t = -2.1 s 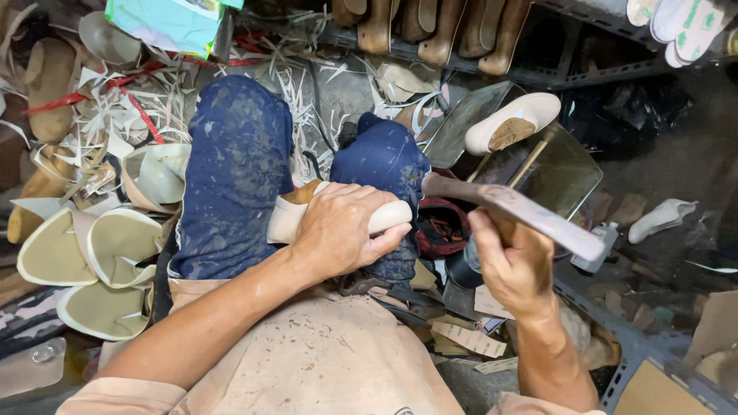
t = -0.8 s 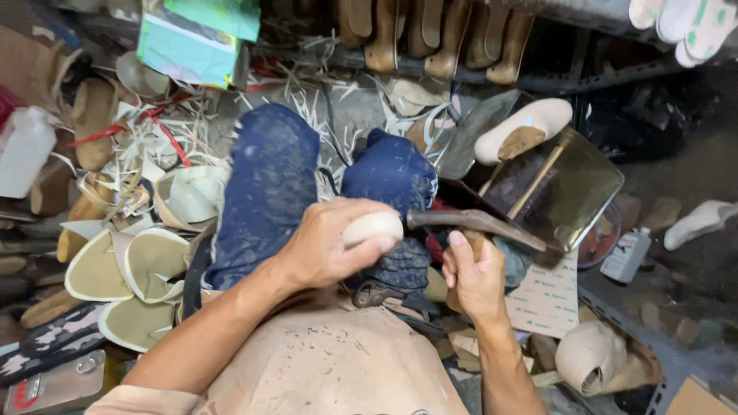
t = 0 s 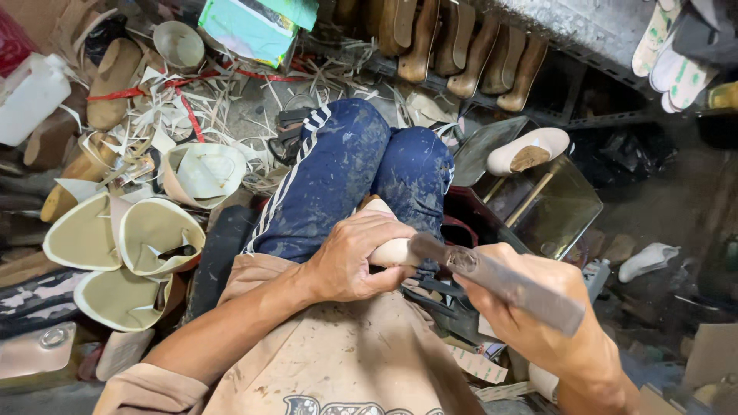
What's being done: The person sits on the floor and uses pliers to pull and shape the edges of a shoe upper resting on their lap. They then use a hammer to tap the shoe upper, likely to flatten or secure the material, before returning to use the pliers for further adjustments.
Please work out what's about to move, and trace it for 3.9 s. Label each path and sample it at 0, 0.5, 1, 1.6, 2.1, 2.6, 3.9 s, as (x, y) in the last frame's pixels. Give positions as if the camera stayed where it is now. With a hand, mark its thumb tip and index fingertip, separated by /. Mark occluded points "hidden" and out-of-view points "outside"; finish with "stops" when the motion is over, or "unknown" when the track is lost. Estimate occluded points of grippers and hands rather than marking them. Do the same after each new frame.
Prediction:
cobbler's hammer with wooden handle: (496, 280) (484, 265) (484, 242) (484, 242) (540, 257) (602, 187) (586, 12)
cream shoe upper on yellow last: (386, 236) (381, 226) (372, 222) (382, 216) (388, 213) (418, 207) (388, 212)
left hand: (405, 268)/(417, 240) (407, 253)/(413, 228) (386, 242)/(396, 216) (409, 242)/(416, 206) (446, 244)/(441, 217) (435, 217)/(440, 191) (367, 174)/(379, 160)
right hand: (474, 277)/(462, 273) (455, 260)/(455, 248) (458, 250)/(458, 262) (466, 243)/(452, 285) (504, 253)/(491, 294) (577, 174)/(576, 174) (426, 207)/(440, 167)

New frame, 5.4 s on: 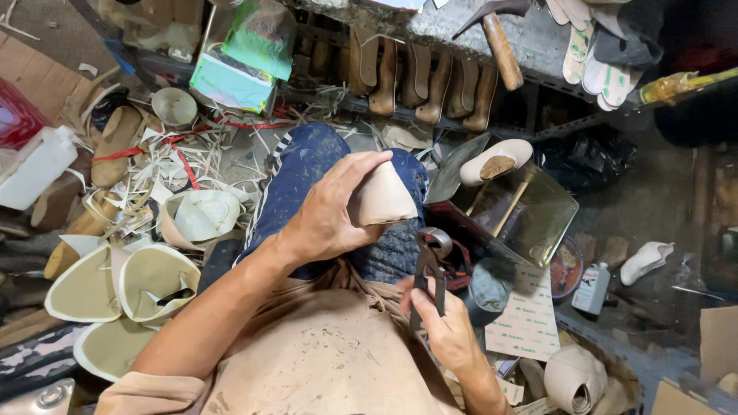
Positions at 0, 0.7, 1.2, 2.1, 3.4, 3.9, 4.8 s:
dark metal pincer pliers: (429, 271) (445, 300) (407, 220) (406, 267) (479, 260) (475, 262) (415, 196)
cream shoe upper on yellow last: (378, 196) (394, 228) (375, 173) (371, 198) (339, 200) (345, 215) (358, 233)
left hand: (391, 223)/(389, 156) (387, 264)/(423, 200) (385, 197)/(387, 127) (380, 224)/(375, 161) (340, 233)/(355, 177) (327, 241)/(336, 206) (361, 212)/(358, 173)
right hand: (418, 291)/(402, 301) (443, 331)/(432, 335) (400, 238)/(390, 224) (408, 291)/(395, 271) (481, 257)/(465, 248) (481, 251)/(472, 242) (389, 216)/(399, 203)

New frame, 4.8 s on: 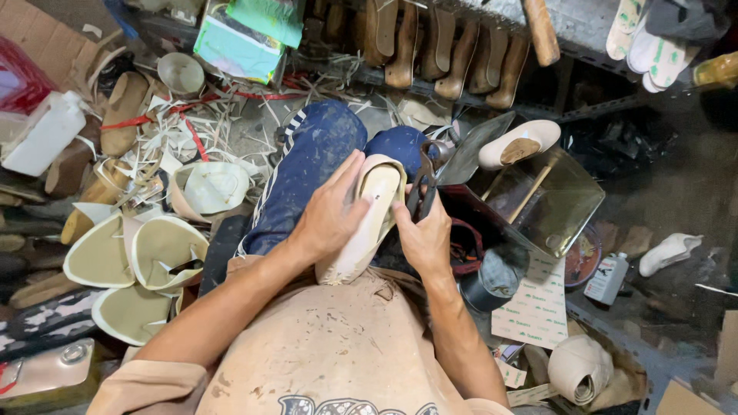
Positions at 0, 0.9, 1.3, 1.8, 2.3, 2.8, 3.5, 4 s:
dark metal pincer pliers: (426, 182) (438, 210) (400, 247) (429, 277) (396, 210) (394, 226) (404, 256) (414, 282)
cream shoe upper on yellow last: (363, 219) (379, 177) (369, 187) (399, 210) (371, 180) (371, 188) (384, 178) (382, 179)
left hand: (367, 198)/(366, 154) (381, 200)/(366, 103) (404, 139)/(393, 148) (422, 171)/(433, 162) (392, 125)/(407, 118) (393, 137)/(406, 128) (400, 193)/(385, 132) (433, 209)/(438, 157)
right hand: (398, 202)/(408, 188) (410, 236)/(413, 221) (398, 269)/(384, 255) (424, 296)/(406, 288) (390, 220)/(378, 221) (388, 239)/(379, 245) (401, 268)/(400, 272) (504, 145)/(521, 163)

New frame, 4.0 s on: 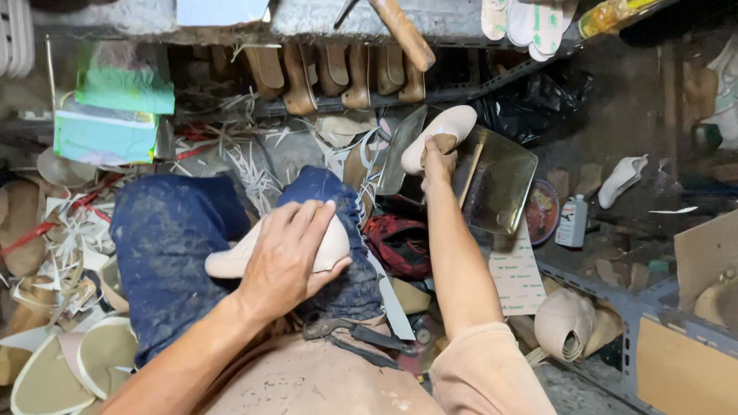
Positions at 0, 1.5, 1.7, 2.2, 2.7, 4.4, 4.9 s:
cream shoe on brown last: (438, 138) (412, 319) (408, 317) (408, 314) (437, 255) hidden hidden
left hand: (348, 257)/(334, 206) (345, 284)/(350, 215) (343, 286)/(350, 212) (346, 278)/(346, 214) (342, 269)/(335, 258) unknown
right hand: (427, 137)/(452, 148) (416, 341)/(421, 301) (414, 341)/(416, 303) (419, 332)/(419, 295) (453, 284)/(434, 253) unknown

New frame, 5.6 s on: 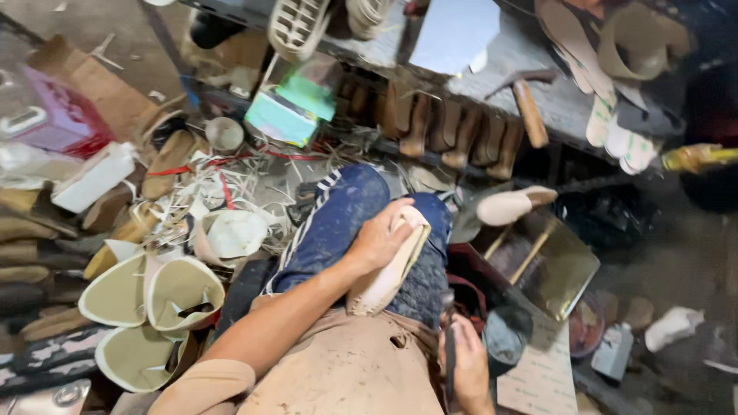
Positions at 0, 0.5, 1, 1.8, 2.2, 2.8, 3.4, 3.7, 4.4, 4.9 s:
dark metal pincer pliers: (449, 340) (420, 235) (465, 281) (459, 314) (459, 311) (440, 292) (419, 302) (467, 287) (449, 297) (448, 297)
cream shoe upper on yellow last: (390, 263) (386, 256) (401, 231) (388, 221) (386, 237) (397, 215) (388, 217) (380, 226) (412, 270) (392, 266)
left hand: (410, 225)/(412, 202) (408, 239)/(406, 192) (429, 228)/(450, 176) (381, 240)/(384, 197) (367, 257)/(380, 240) (385, 225)/(384, 199) (384, 239)/(388, 192) (403, 259)/(402, 212) (412, 305)/(428, 256) (390, 310)/(358, 228)
right hand: (455, 325)/(446, 317) (423, 262)/(428, 223) (452, 281)/(451, 266) (462, 311)/(444, 298) (451, 314)/(447, 294) (435, 309)/(425, 297) (423, 325)/(426, 311) (464, 295)/(454, 293) (443, 294)/(430, 290) (445, 294)/(433, 289)

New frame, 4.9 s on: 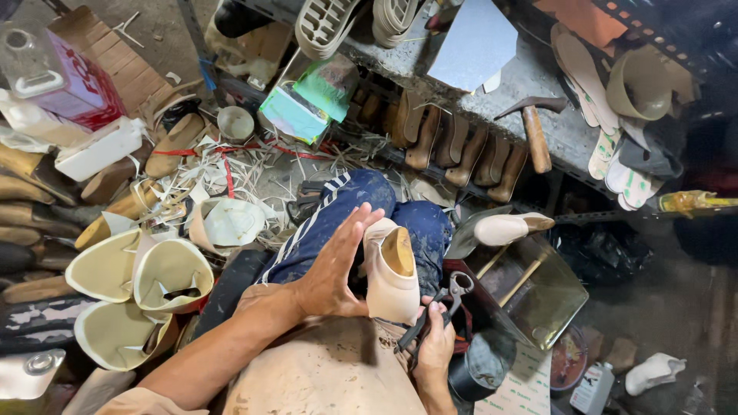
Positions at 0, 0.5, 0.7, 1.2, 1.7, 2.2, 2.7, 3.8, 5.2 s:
dark metal pincer pliers: (439, 308) (447, 305) (436, 293) (417, 270) (416, 270) (424, 263) (422, 264) (423, 274) (448, 273)
cream shoe upper on yellow last: (390, 269) (434, 222) (380, 223) (388, 221) (389, 221) (398, 220) (401, 223) (401, 223) (395, 233)
left hand: (383, 314)/(360, 228) (452, 254)/(450, 186) (398, 253)/(413, 213) (386, 239)/(400, 215) (391, 236)/(402, 223) (401, 231)/(412, 212) (397, 236)/(410, 211) (420, 232)/(421, 202) (411, 240)/(441, 222)
right hand: (436, 306)/(424, 299) (429, 312)/(427, 299) (429, 308)/(416, 304) (416, 286)/(418, 272) (416, 286)/(416, 276) (421, 284)/(421, 276) (420, 281)/(423, 272) (427, 303)/(418, 295) (444, 291)/(444, 286)

